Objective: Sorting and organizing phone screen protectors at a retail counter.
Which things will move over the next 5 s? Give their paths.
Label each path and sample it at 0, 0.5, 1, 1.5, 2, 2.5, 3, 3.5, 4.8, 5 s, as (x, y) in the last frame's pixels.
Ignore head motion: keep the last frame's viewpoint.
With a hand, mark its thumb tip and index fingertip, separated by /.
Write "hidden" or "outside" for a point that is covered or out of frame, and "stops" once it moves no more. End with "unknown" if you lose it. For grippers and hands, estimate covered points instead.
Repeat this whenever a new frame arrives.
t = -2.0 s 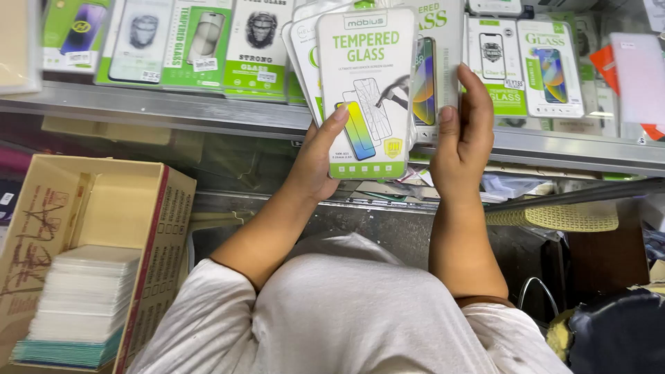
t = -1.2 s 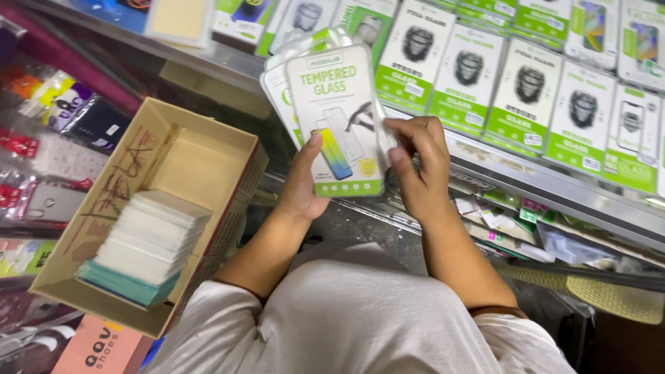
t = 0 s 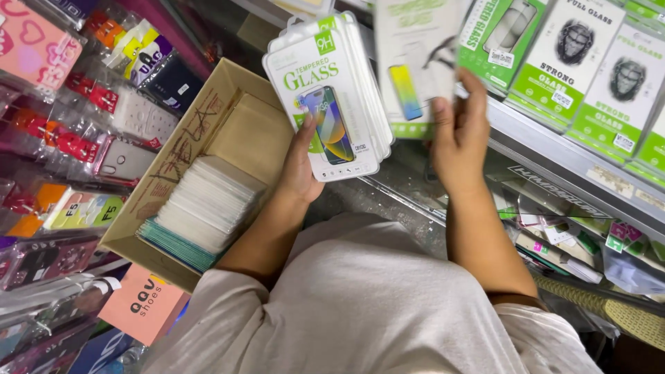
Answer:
stack of tempered glass packs: (327, 99) (323, 99) (325, 90) (267, 108) (212, 192) (221, 174) (313, 93) (484, 94) (546, 137) (537, 129)
white and green tempered glass pack: (324, 102) (327, 101) (477, 60) (358, 74) (259, 147) (256, 140) (279, 150) stops
left hand: (308, 120)/(331, 106) (319, 119)/(330, 96) (310, 112)/(321, 89) (265, 131)/(270, 111) (208, 205)/(211, 200) (214, 187)/(219, 180) (307, 126)/(309, 101) (459, 116)/(466, 101) (516, 157)/(523, 135) (508, 149)/(505, 125)
right hand: (438, 101)/(458, 73) (356, 151)/(378, 108) (484, 86)/(505, 73) (389, 96)/(389, 81) (270, 144)/(264, 135) (265, 134)/(261, 100) (365, 131)/(368, 107) (512, 154)/(530, 139) (552, 195)/(584, 167) (554, 194)/(601, 159)

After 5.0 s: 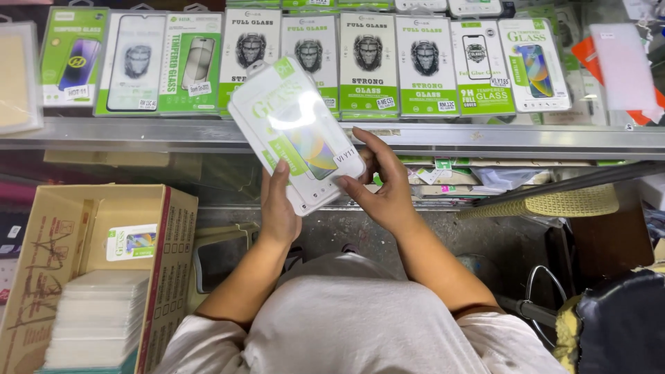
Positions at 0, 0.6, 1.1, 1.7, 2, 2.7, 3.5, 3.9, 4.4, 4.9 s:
stack of tempered glass packs: (296, 135) (254, 134) (249, 131) (247, 132) (240, 139) (219, 163) (196, 192) (206, 171) (243, 144) (270, 143)
left hand: (282, 163)/(285, 138) (249, 168)/(247, 144) (249, 166)/(244, 146) (249, 167)/(241, 147) (248, 173)/(238, 150) (220, 186)/(215, 166) (186, 222)/(196, 192) (215, 196)/(209, 170) (236, 168)/(234, 144) (277, 161)/(258, 136)
right hand: (340, 181)/(354, 136) (316, 191)/(325, 136) (311, 186)/(329, 130) (315, 182)/(342, 124) (321, 171)/(322, 153) (331, 144)/(335, 128) (254, 193)/(240, 181) (264, 187)/(269, 163) (377, 119)/(386, 106) (348, 148)/(340, 136)

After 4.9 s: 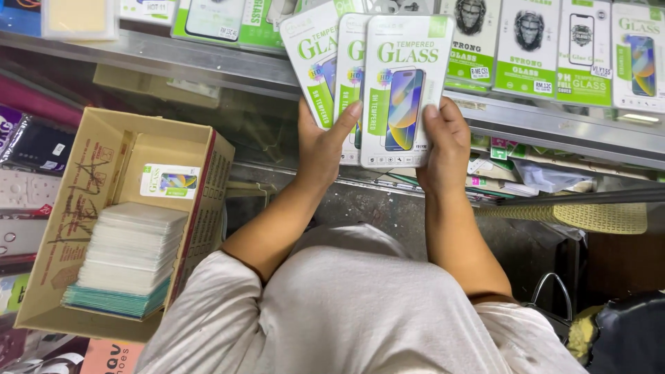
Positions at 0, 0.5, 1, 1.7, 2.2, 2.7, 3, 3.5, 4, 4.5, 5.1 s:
stack of tempered glass packs: (348, 88) (342, 84) (349, 87) (333, 81) (362, 81) (431, 38) (439, 9) outside outside outside (371, 7)
small bunch of tempered glass packs: (403, 91) (419, 88) (465, 75) (487, 68) (409, 97) (447, 26) (541, 25) outside outside outside outside
left hand: (356, 107)/(337, 79) (361, 107)/(342, 77) (356, 111)/(334, 82) (322, 100)/(320, 83) (352, 103)/(339, 84) (413, 73)/(403, 47) (426, 49)/(422, 33) (472, 22)/(466, 13) (477, 5)/outside (440, 14)/outside (354, 34)/(375, 15)
right hand: (429, 110)/(421, 96) (454, 107)/(440, 97) (486, 99)/(479, 89) (480, 99)/(488, 75) (404, 129)/(418, 99) (474, 59)/(491, 49) (569, 49)/(583, 24) outside outside (519, 36)/outside outside

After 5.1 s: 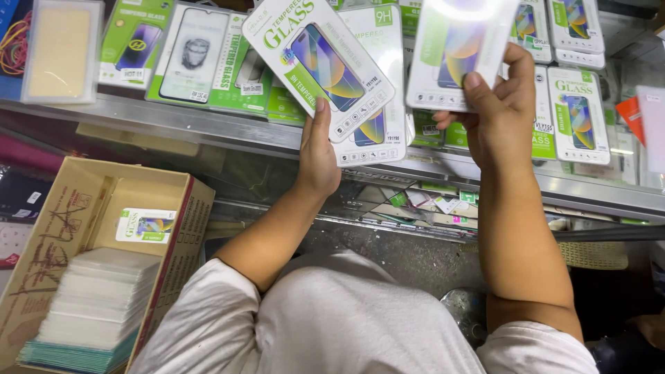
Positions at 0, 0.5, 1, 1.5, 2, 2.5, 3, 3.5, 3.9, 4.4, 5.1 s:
stack of tempered glass packs: (332, 78) (337, 79) (337, 79) (357, 74) (405, 62) (454, 32) (449, 43) (438, 50) (413, 52) (332, 83) (292, 106)
white and green tempered glass pack: (459, 44) (431, 50) (489, 68) (645, 53) (555, 14) (562, 16) stops
white and green tempered glass pack: hidden hidden hidden hidden hidden hidden (596, 3) (602, 13) (598, 21) stops
white and green tempered glass pack: (318, 60) (319, 63) (323, 60) (345, 57) (392, 38) (446, 14) (440, 28) (429, 34) (397, 39) (288, 63) (234, 88)
left hand: (317, 103)/(338, 82) (317, 105)/(339, 86) (325, 101)/(342, 82) (345, 102)/(360, 87) (396, 80)/(403, 68) (455, 61)/(457, 48) (444, 77)/(450, 67) (431, 81)/(436, 68) (394, 85)/(411, 69) (299, 103)/(317, 83) (249, 128)/(267, 108)
right hand: (468, 75)/(489, 47) (386, 121)/(410, 91) (502, 90)/(519, 81) outside (580, 9)/(592, 10) (506, 85)/(512, 67) outside outside (479, 92)/(465, 70) (394, 153)/(402, 90) (373, 150)/(397, 101)

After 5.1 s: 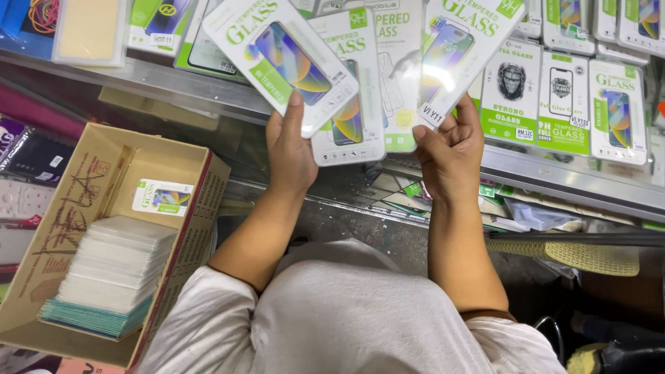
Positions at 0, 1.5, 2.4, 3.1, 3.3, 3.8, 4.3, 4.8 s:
stack of tempered glass packs: (338, 78) (396, 112) (379, 113) (369, 118) (369, 121) (362, 131) (279, 170) (171, 227)
white and green tempered glass pack: (281, 54) (377, 86) (359, 96) (344, 100) (341, 105) (336, 118) (251, 160) (154, 220)
left hand: (292, 97)/(309, 79) (385, 134)/(381, 100) (371, 136)/(360, 100) (356, 142)/(347, 110) (353, 146)/(347, 112) (348, 160)/(339, 121) (273, 196)/(264, 167) (180, 238)/(168, 223)
right hand: (417, 129)/(445, 80) (467, 182)/(462, 150) (435, 190)/(438, 160) (415, 190)/(435, 167) (410, 193)/(429, 169) (436, 174)/(432, 160) (349, 203)/(346, 183) (225, 243)/(212, 204)

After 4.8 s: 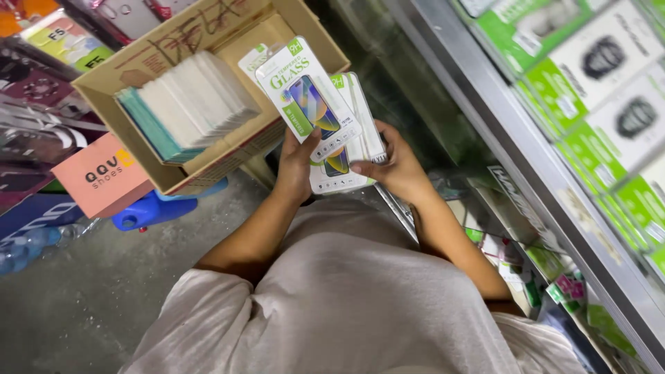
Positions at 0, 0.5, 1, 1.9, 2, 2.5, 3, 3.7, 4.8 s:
stack of tempered glass packs: (317, 116) (210, 95) (159, 97) (166, 96) (165, 95) (173, 98) (186, 92) (231, 112) (227, 67)
white and green tempered glass pack: (274, 69) (274, 69) (259, 78) (210, 24) (209, 25) (206, 31) (133, 7) stops
white and green tempered glass pack: (306, 99) (177, 77) (129, 84) (146, 83) (145, 83) (153, 88) (173, 79) (274, 27) outside
white and green tempered glass pack: hidden hidden hidden hidden hidden hidden hidden (229, 110) (263, 51)
left hand: (317, 132)/(311, 109) (212, 105)/(203, 92) (160, 109)/(152, 101) (171, 109)/(168, 104) (171, 108)/(169, 103) (177, 113)/(175, 107) (197, 106)/(189, 100) (211, 103)/(215, 97) (211, 49)/(222, 56)
right hand: (353, 168)/(364, 124) (315, 111)/(316, 92) (262, 90)/(276, 58) (231, 54)/(262, 4) (238, 50)/(259, 4) (256, 46)/(254, 38) (229, 47)/(235, 51) (288, 36)/(289, 18) (273, 27)/(278, 10)

